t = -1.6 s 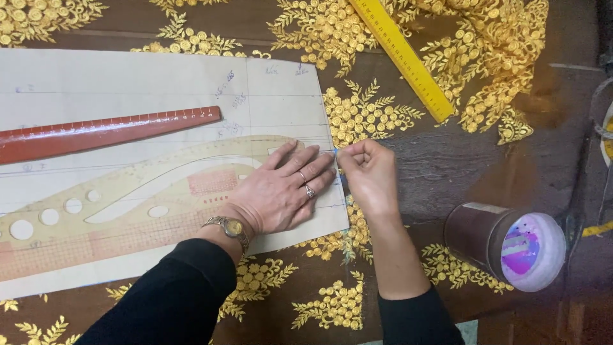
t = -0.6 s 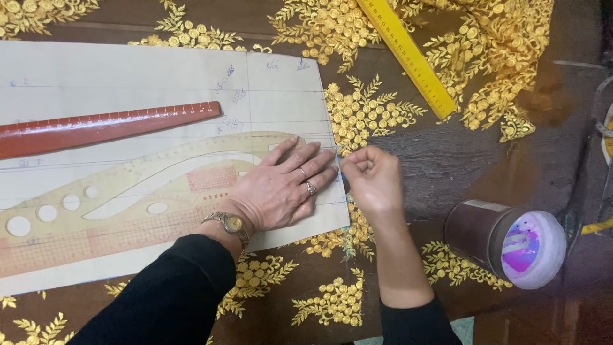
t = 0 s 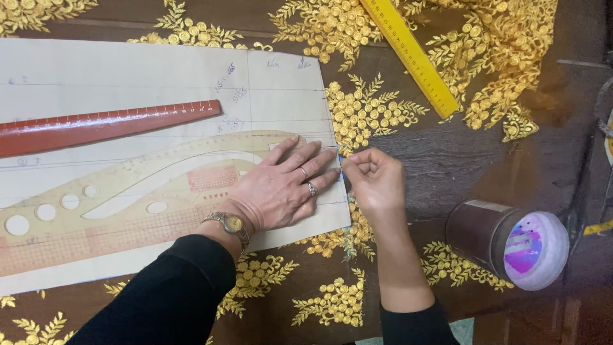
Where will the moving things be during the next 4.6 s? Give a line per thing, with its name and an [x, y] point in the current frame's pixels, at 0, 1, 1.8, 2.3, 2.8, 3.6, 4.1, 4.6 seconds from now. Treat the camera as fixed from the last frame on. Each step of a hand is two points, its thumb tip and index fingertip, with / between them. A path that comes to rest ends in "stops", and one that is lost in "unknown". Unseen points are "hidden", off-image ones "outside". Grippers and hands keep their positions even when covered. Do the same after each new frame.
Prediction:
small blue tailor's chalk: [342, 162] [342, 167] [343, 172] [344, 177] [404, 168] stops
right hand: [347, 165]/[346, 164] [348, 171]/[345, 168] [349, 175]/[349, 172] [356, 187]/[352, 184] [408, 177]/[408, 176] [403, 176]/[404, 176] stops

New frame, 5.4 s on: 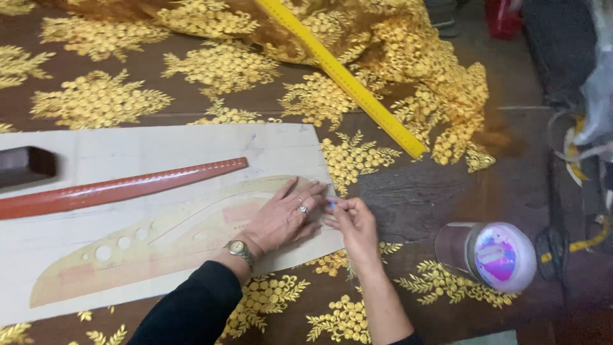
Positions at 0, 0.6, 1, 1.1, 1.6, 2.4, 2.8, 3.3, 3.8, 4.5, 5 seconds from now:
small blue tailor's chalk: [332, 205] [332, 205] [331, 204] [331, 204] [331, 205] [333, 208] [331, 205] [331, 204] [332, 203] [331, 202] [319, 202]
translucent French curve ruler: [187, 238] [187, 238] [187, 238] [187, 238] [187, 238] [187, 238] [187, 238] [192, 234] [194, 224] [207, 168] [211, 168]
red-brown curved wooden ruler: [105, 191] [105, 191] [105, 191] [105, 191] [92, 195] outside outside stops
left hand: [320, 227]/[323, 202] [128, 253]/[152, 210] [163, 240]/[156, 206] [169, 222]/[162, 190] [134, 197]/[142, 174] outside [75, 243]/[71, 216] [169, 224]/[167, 201] [164, 205]/[167, 205] [200, 138]/[204, 137] [203, 140]/[207, 136]
right hand: [335, 208]/[338, 208] [336, 207]/[335, 208] [335, 205]/[334, 209] [336, 206]/[335, 209] [334, 208]/[337, 207] [336, 209]/[336, 209] [334, 206]/[336, 209] [334, 207]/[335, 208] [335, 206]/[336, 208] [333, 207]/[334, 209] [322, 207]/[326, 209]

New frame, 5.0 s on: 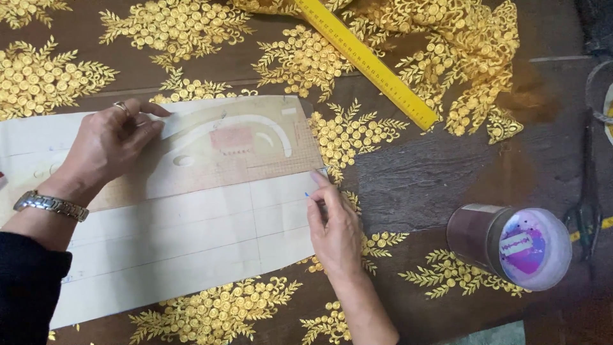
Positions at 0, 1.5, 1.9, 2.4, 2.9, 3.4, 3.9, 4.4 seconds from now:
left hand: [158, 125]/[165, 120] [176, 137]/[168, 116] [136, 215]/[120, 196] [103, 222]/[51, 196] [100, 221]/[53, 195] [101, 220]/[57, 195] stops
right hand: [311, 201]/[316, 202] [314, 202]/[311, 195] [312, 198]/[314, 202] [313, 197]/[317, 199] [314, 196]/[318, 200] [317, 192]/[323, 195] [319, 191]/[325, 195] [315, 196]/[319, 198]

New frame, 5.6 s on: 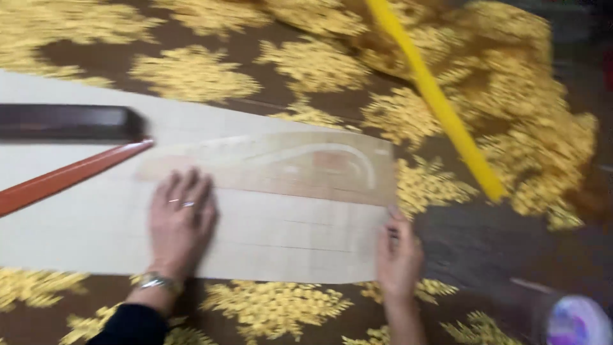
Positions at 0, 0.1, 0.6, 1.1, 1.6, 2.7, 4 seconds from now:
small blue tailor's chalk: [383, 222] [383, 222] [383, 220] [384, 219] [385, 218] [385, 218] [406, 185]
left hand: [210, 199]/[209, 178] [210, 197]/[210, 179] [204, 190]/[204, 175] [203, 192]/[204, 174] [205, 189]/[205, 173] [226, 194]/[223, 170] [384, 213]/[398, 199]
right hand: [383, 229]/[390, 212] [382, 227]/[381, 225] [385, 227]/[386, 228] [387, 227]/[387, 229] [387, 226]/[388, 227] [387, 224]/[390, 227] [408, 187]/[407, 187]

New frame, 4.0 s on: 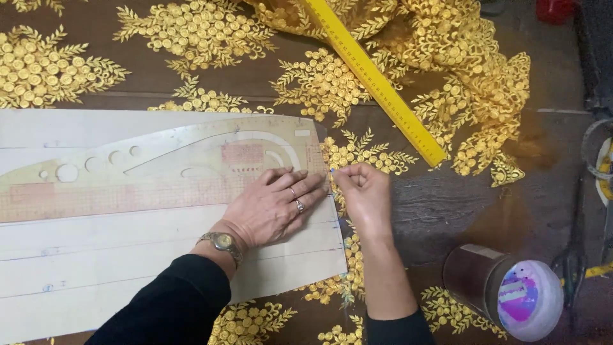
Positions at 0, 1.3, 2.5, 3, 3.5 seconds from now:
small blue tailor's chalk: [333, 172] [333, 177] [329, 214] stops
left hand: [310, 211]/[324, 191] [315, 212]/[324, 193] [312, 211]/[325, 189] [157, 146]/[148, 131] [145, 177]/[141, 137]
right hand: [335, 175]/[335, 174] [341, 180]/[336, 180] [331, 222]/[332, 219] [329, 221]/[329, 227] [330, 221]/[331, 226]

